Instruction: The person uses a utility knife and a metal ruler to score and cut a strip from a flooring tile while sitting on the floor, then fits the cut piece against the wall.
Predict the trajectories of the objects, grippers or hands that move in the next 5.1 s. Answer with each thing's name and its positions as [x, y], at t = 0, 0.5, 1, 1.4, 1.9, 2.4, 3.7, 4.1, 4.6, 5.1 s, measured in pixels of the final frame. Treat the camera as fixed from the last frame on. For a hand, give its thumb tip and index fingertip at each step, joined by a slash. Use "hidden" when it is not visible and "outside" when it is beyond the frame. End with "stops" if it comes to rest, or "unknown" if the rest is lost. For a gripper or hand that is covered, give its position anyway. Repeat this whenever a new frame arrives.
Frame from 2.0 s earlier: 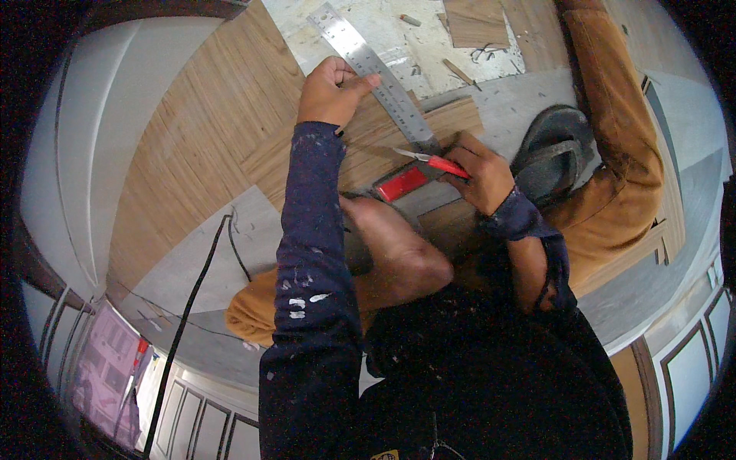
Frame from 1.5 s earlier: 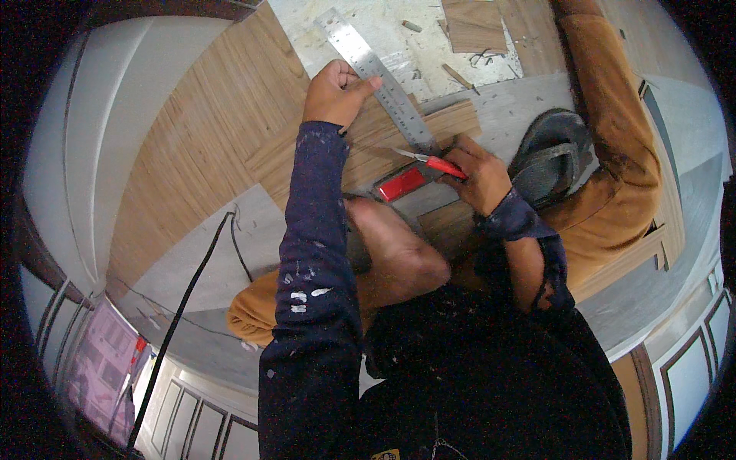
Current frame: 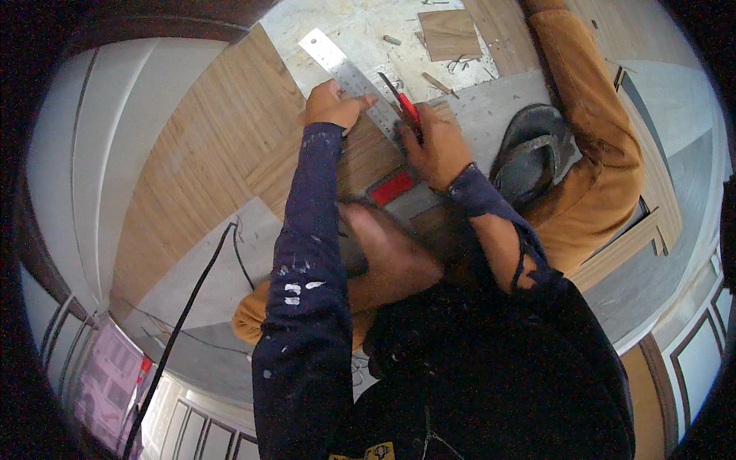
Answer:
red utility knife: [404, 102] [403, 99] [394, 101] [381, 90] [381, 85] [386, 85] [386, 81] [392, 85] [395, 92] [399, 95]
left hand: [373, 99]/[351, 96] [371, 94]/[355, 82] [369, 92]/[356, 83] [363, 91]/[347, 81] [371, 91]/[350, 80] [379, 85]/[357, 77] [372, 87]/[358, 73] [380, 89]/[363, 75] [383, 86]/[354, 77] [381, 85]/[361, 75]
right hand: [404, 126]/[414, 118] [401, 123]/[410, 112] [397, 123]/[407, 112] [385, 117]/[398, 101] [384, 106]/[397, 94] [394, 111]/[406, 94] [387, 110]/[401, 91] [397, 110]/[408, 97] [401, 121]/[410, 99] [404, 120]/[415, 104]

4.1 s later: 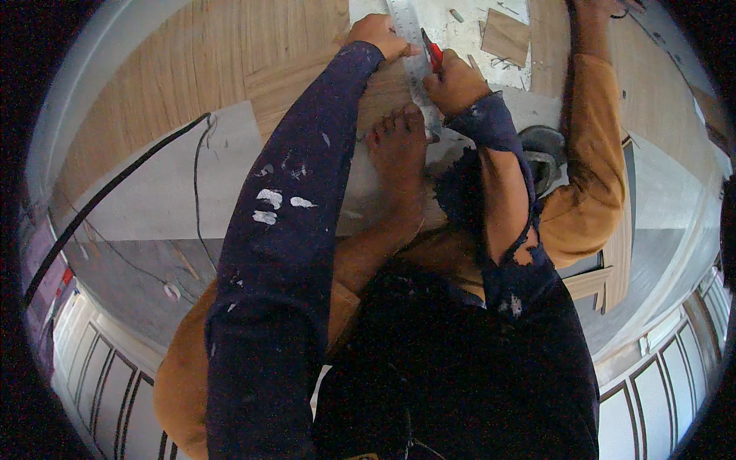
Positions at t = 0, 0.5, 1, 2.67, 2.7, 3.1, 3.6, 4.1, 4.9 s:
red utility knife: [434, 52] [433, 59] [436, 63] [434, 66] [433, 65] [431, 69] [435, 77] [466, 61] [424, 46]
left hand: [416, 52]/[405, 35] [421, 50]/[396, 32] [418, 50]/[402, 34] [412, 47]/[390, 35] [414, 46]/[392, 34] [402, 50]/[380, 40] [410, 48]/[392, 38] stops
right hand: [428, 74]/[441, 69] [427, 85]/[443, 72] [430, 86]/[446, 78] [425, 87]/[441, 80] [425, 88]/[440, 81] [428, 92]/[441, 86] [430, 99]/[443, 93] [456, 83]/[468, 84] [425, 65]/[424, 45]

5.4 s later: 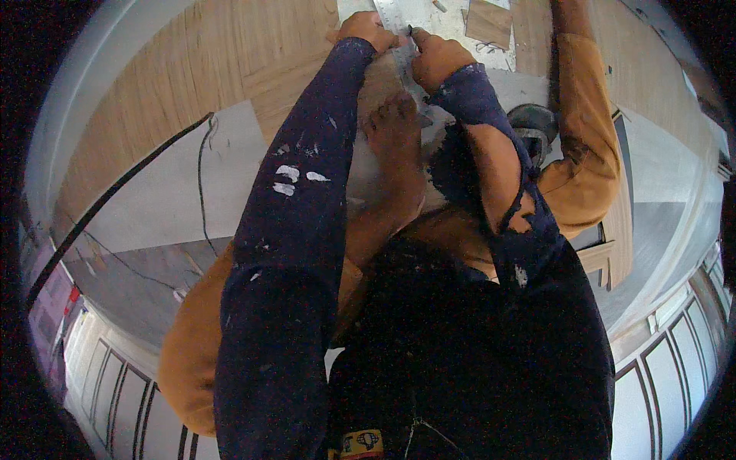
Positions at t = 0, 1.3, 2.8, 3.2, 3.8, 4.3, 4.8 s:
metal ruler: [400, 44] [402, 46] [405, 50] [409, 52] [403, 50] [414, 50] [413, 36]
red utility knife: [414, 37] [418, 49] [459, 80] [455, 74] [450, 66] [480, 29] [419, 69]
notched wood-look flooring tile: [374, 83] [374, 83] [374, 83] [374, 83] [374, 83] [374, 83] [348, 70]
left hand: [402, 41]/[387, 28] [400, 41]/[386, 28] [400, 42]/[385, 28] [404, 41]/[393, 26] [402, 42]/[379, 30] [404, 42]/[393, 23] [346, 43]/[344, 23]
right hand: [420, 58]/[416, 35] [429, 72]/[421, 48] [435, 57]/[435, 52] [429, 55]/[435, 60] [435, 64]/[431, 57] [467, 45]/[481, 56] [409, 91]/[428, 81]

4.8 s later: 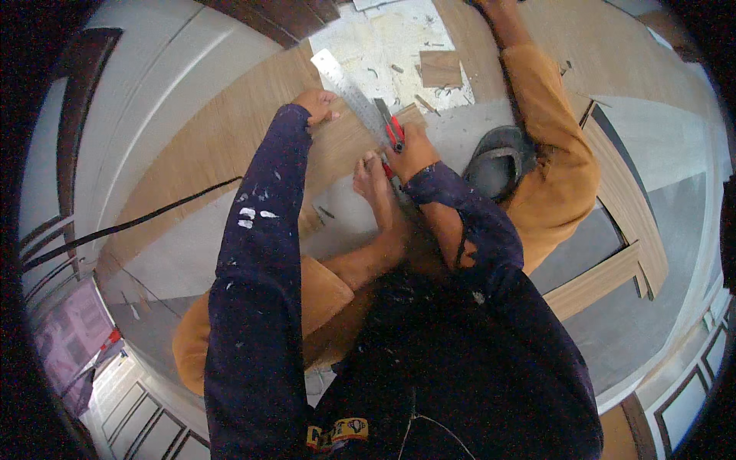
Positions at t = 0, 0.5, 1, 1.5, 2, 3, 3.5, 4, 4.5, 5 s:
metal ruler: [359, 103] [421, 110] [447, 114] [447, 101] [443, 91] stops
red utility knife: [392, 128] [426, 151] [437, 152] [439, 117] [425, 105] [403, 91] [414, 91] [409, 101] [414, 89] [408, 89]
notched wood-look flooring tile: [339, 140] [305, 123] [333, 85] [365, 80] [357, 75] [350, 78] [358, 79] [369, 85] [362, 77] [350, 66]
left hand: [336, 119]/[334, 103] [285, 96]/[275, 84] [299, 51]/[299, 53] [333, 56]/[340, 60] [327, 50]/[329, 50] [344, 139]/[340, 110] [353, 74]/[353, 62] [376, 79]/[377, 62] [393, 94]/[389, 68] [393, 97]/[388, 70]
right hand: [389, 148]/[403, 135] [419, 171]/[437, 160] [436, 169]/[452, 162] [413, 128]/[426, 123] [404, 118]/[413, 107] [398, 113]/[406, 98] [413, 112]/[410, 99] [412, 124]/[410, 97] [412, 116]/[410, 79] [397, 103]/[404, 96]

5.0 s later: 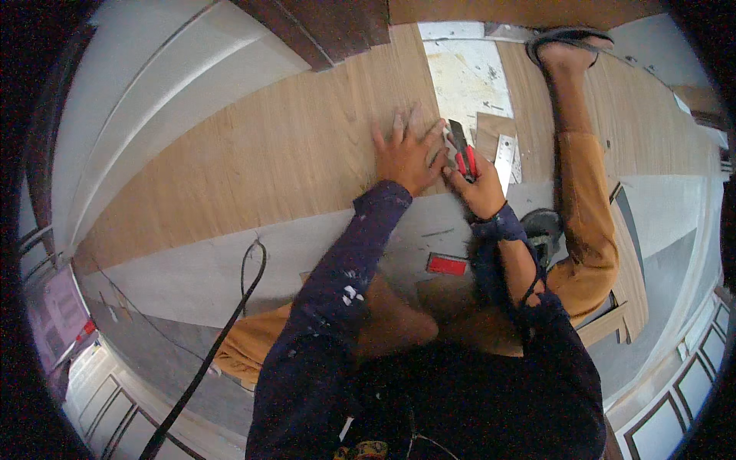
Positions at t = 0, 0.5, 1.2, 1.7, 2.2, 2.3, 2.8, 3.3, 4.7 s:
red utility knife: [463, 153] [447, 70] [439, 74] [443, 71] [436, 72] [430, 74] [425, 72] [433, 79] [462, 180]
notched wood-look flooring tile: [399, 106] [407, 105] [409, 109] [413, 114] [418, 132] [422, 134] [416, 136] [412, 119] [406, 151]
left hand: [441, 154]/[442, 121] [441, 109]/[399, 74] [429, 87]/[379, 56] [428, 86]/[372, 56] [422, 104]/[401, 63] [420, 99]/[405, 61] [412, 97]/[396, 60] [421, 195]/[394, 159] [374, 213]/[368, 204]
right hand: [449, 168]/[456, 159] [439, 87]/[446, 73] [433, 91]/[438, 76] [434, 87]/[440, 75] [434, 95]/[430, 71] [427, 95]/[427, 74] [423, 92]/[424, 68] [435, 102]/[436, 80] [452, 192]/[462, 176]

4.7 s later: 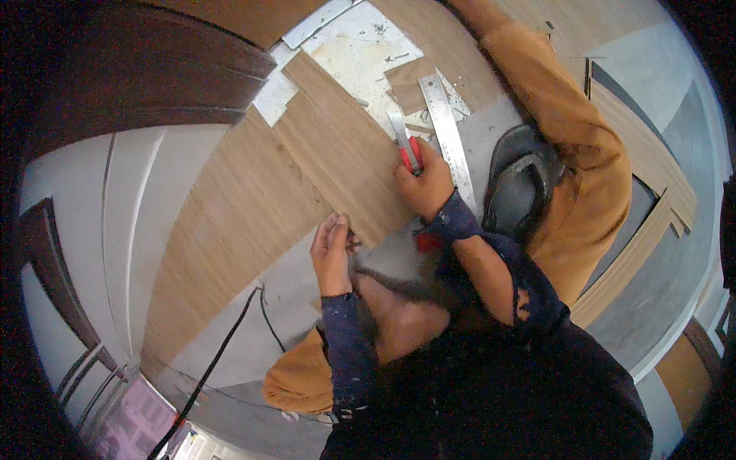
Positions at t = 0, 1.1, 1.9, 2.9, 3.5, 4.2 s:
red utility knife: [406, 147] [366, 146] [378, 160] [383, 140] [418, 155] [407, 163]
notched wood-look flooring tile: [339, 149] [320, 154] [324, 152] [334, 137] stops
left hand: [341, 220]/[338, 214] [315, 216]/[298, 209] [328, 209]/[310, 202] [337, 137]/[315, 119] [331, 141]/[314, 120] [330, 143]/[309, 123]
right hand: [400, 164]/[407, 143] [371, 177]/[374, 152] [374, 174]/[380, 152] [382, 153]/[385, 134] [413, 172]/[415, 157] [405, 180]/[402, 163]

